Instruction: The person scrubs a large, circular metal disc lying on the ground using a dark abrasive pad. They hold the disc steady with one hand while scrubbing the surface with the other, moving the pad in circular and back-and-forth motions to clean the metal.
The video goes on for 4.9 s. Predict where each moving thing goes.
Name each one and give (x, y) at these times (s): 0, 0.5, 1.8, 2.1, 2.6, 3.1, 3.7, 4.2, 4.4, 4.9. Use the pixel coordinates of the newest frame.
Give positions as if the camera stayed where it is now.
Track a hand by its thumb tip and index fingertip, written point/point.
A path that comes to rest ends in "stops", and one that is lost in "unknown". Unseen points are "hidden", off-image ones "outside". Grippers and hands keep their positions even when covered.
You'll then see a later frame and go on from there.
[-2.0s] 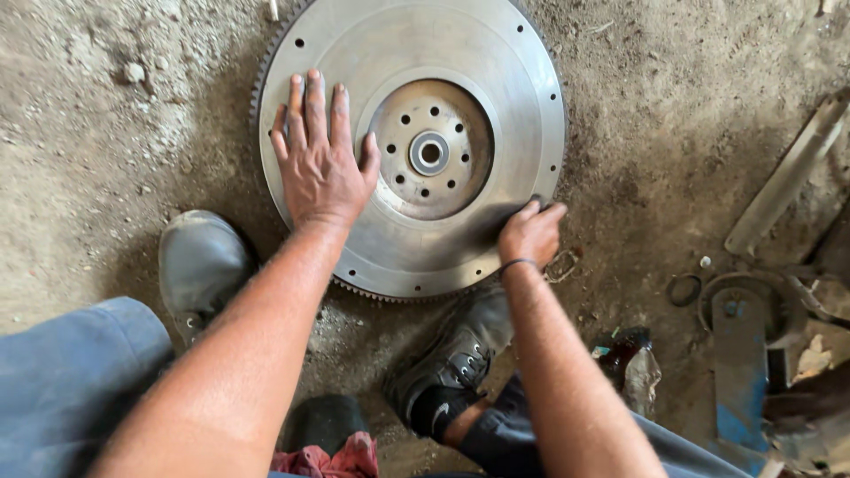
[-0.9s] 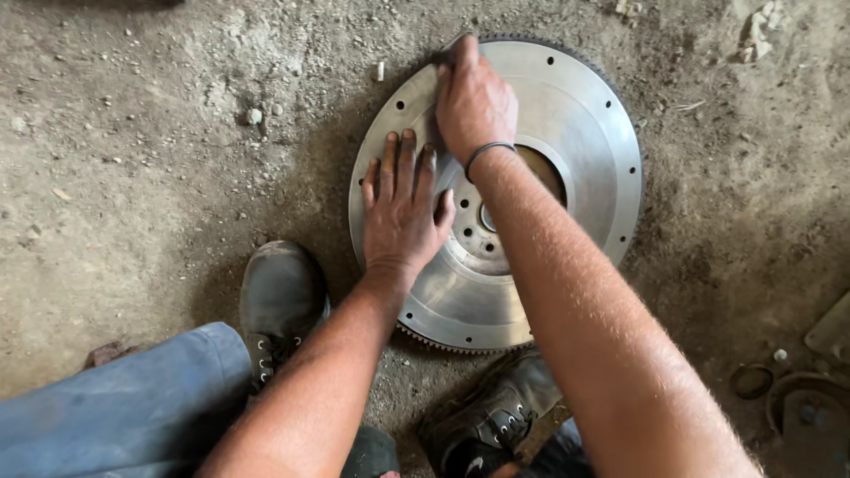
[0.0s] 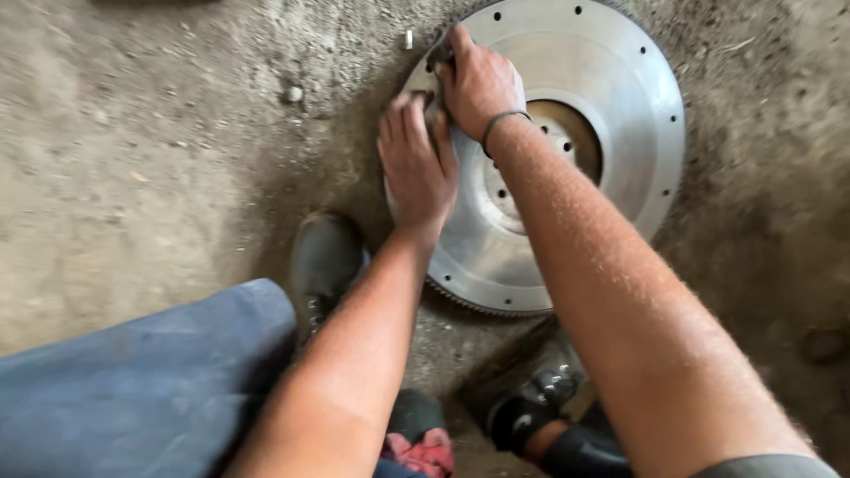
dark abrasive pad: (441, 50) (438, 222) (422, 250) (444, 262) (413, 213) (431, 222) (434, 211) (450, 215) (443, 205) (452, 221)
large toothed metal disc (flywheel): (535, 159) (544, 177) (542, 184) (542, 185) (546, 194) (546, 194) (547, 175) (553, 163) stops
left hand: (440, 115)/(423, 94) (397, 104)/(390, 103) (388, 86)/(384, 96) (407, 96)/(385, 107) (411, 102)/(392, 85) (437, 132)/(431, 102) (436, 168)/(437, 126) (428, 175)/(426, 117) (424, 161)/(425, 115) (419, 153)/(411, 94)
right hand: (440, 66)/(451, 44) (436, 243)/(442, 227) (415, 265)/(427, 247) (435, 278)/(448, 257) (403, 228)/(421, 209) (425, 237)/(438, 227) (426, 228)/(439, 218) (438, 230)/(450, 220) (434, 216)/(454, 198) (438, 230)/(459, 206)

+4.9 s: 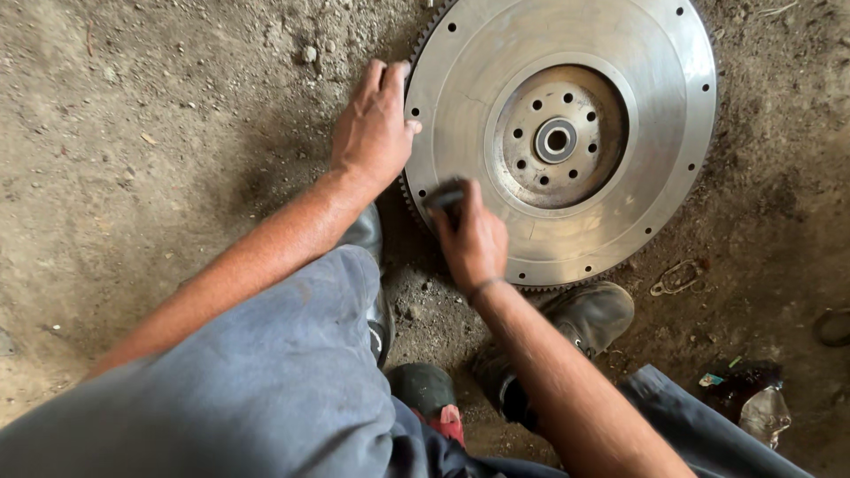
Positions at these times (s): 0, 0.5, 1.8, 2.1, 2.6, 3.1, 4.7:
dark abrasive pad: (446, 197) (457, 215) (423, 207) (453, 219) (425, 167) (459, 202) (440, 199)
left hand: (413, 128)/(400, 66) (417, 120)/(395, 65) (412, 118)/(386, 77) (413, 120)/(384, 79) (412, 124)/(383, 84) (414, 116)/(381, 95) unknown
right hand: (432, 206)/(453, 181) (445, 225)/(465, 200) (412, 219)/(424, 205) (442, 233)/(451, 220) (417, 188)/(432, 173) (444, 213)/(463, 197) (426, 206)/(446, 188)

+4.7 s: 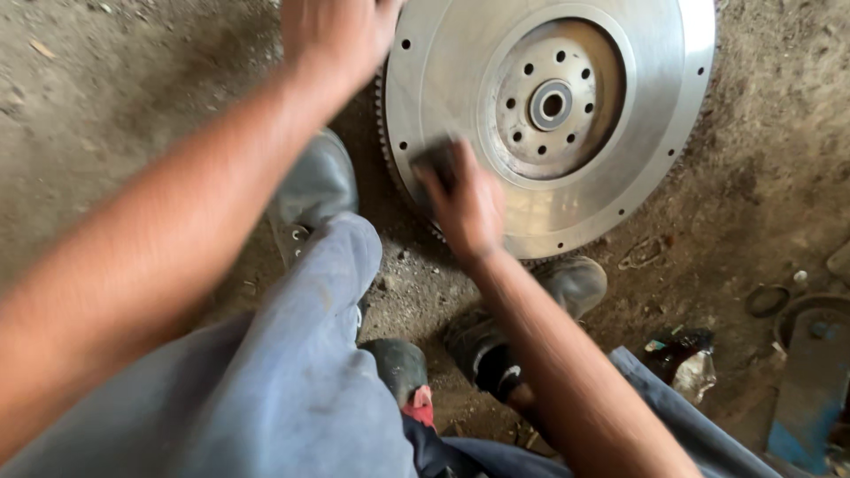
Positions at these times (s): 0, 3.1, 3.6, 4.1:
dark abrasive pad: (436, 159) (428, 162) (419, 128) (421, 115)
right hand: (419, 166)/(443, 146) (416, 174)/(430, 162) (409, 147)/(424, 135) (407, 129)/(430, 118)

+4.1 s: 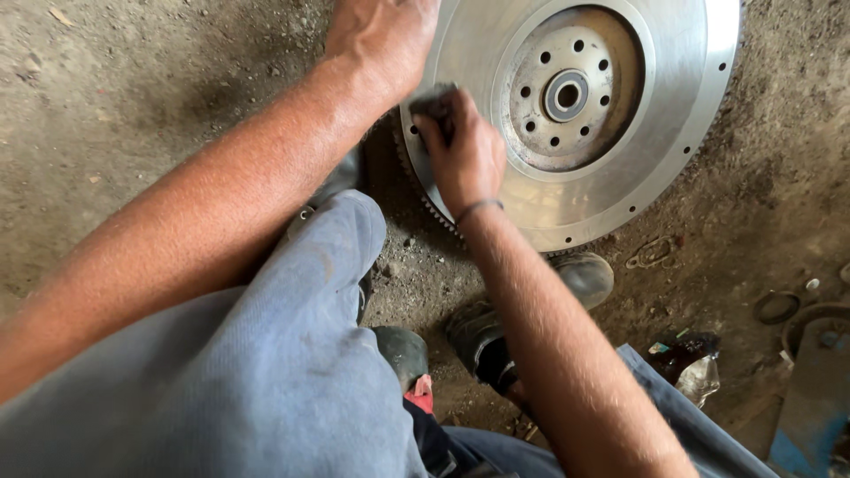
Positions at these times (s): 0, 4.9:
dark abrasive pad: (434, 105) (428, 124)

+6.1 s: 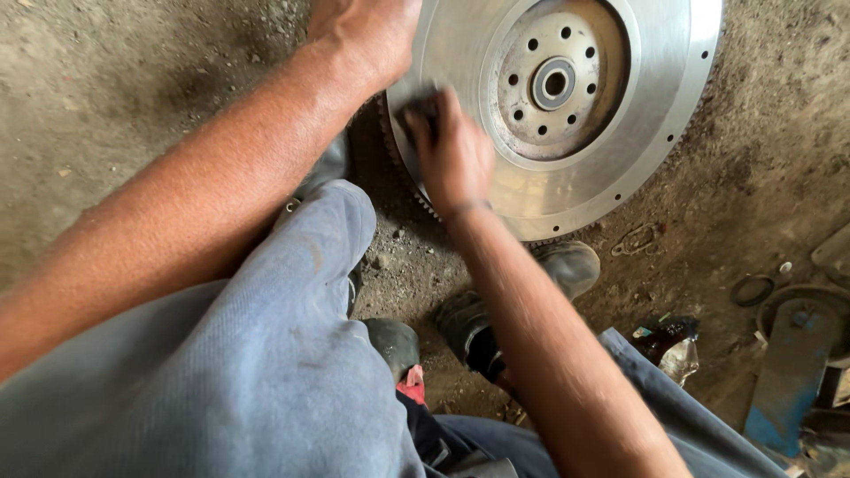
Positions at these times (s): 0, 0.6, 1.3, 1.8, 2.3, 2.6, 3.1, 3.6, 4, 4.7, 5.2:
dark abrasive pad: (421, 106) (483, 118) (485, 88) (476, 138) (461, 175) (459, 168) (441, 126) (453, 154) (448, 157) (446, 144) (460, 180)
large toothed metal disc (flywheel): (555, 81) (556, 76) (566, 77) (571, 78) (573, 79) (575, 79) (574, 75) stops
right hand: (412, 114)/(435, 95) (472, 116)/(486, 115) (479, 95)/(498, 86) (468, 139)/(482, 134) (454, 182)/(467, 175) (455, 180)/(467, 169) (428, 136)/(447, 129) (443, 160)/(460, 149) (441, 169)/(453, 161) (437, 149)/(451, 139) (451, 185)/(465, 177)

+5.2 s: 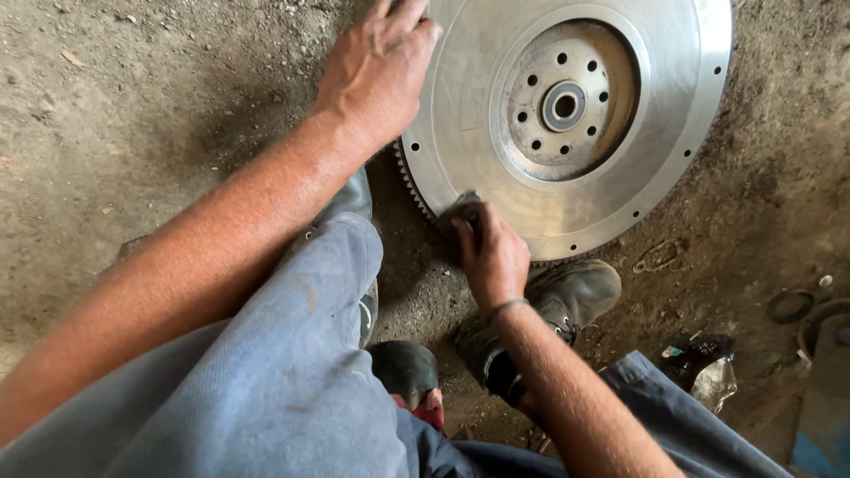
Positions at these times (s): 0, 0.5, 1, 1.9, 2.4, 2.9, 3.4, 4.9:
dark abrasive pad: (462, 210) (439, 145) (441, 105) (478, 139) (448, 71) (546, 175) (533, 178) (452, 168)
left hand: (404, 54)/(422, 32) (403, 73)/(419, 16) (393, 94)/(421, 14) (391, 92)/(426, 11) (405, 87)/(439, 16) (409, 114)/(439, 13) (416, 126)/(435, 18) (417, 150)/(435, 16)
right hand: (454, 215)/(468, 207) (430, 154)/(444, 144) (431, 121)/(448, 112) (471, 141)/(487, 136) (435, 92)/(449, 84) (538, 175)/(553, 179) (523, 183)/(539, 183) (397, 208)/(429, 166)

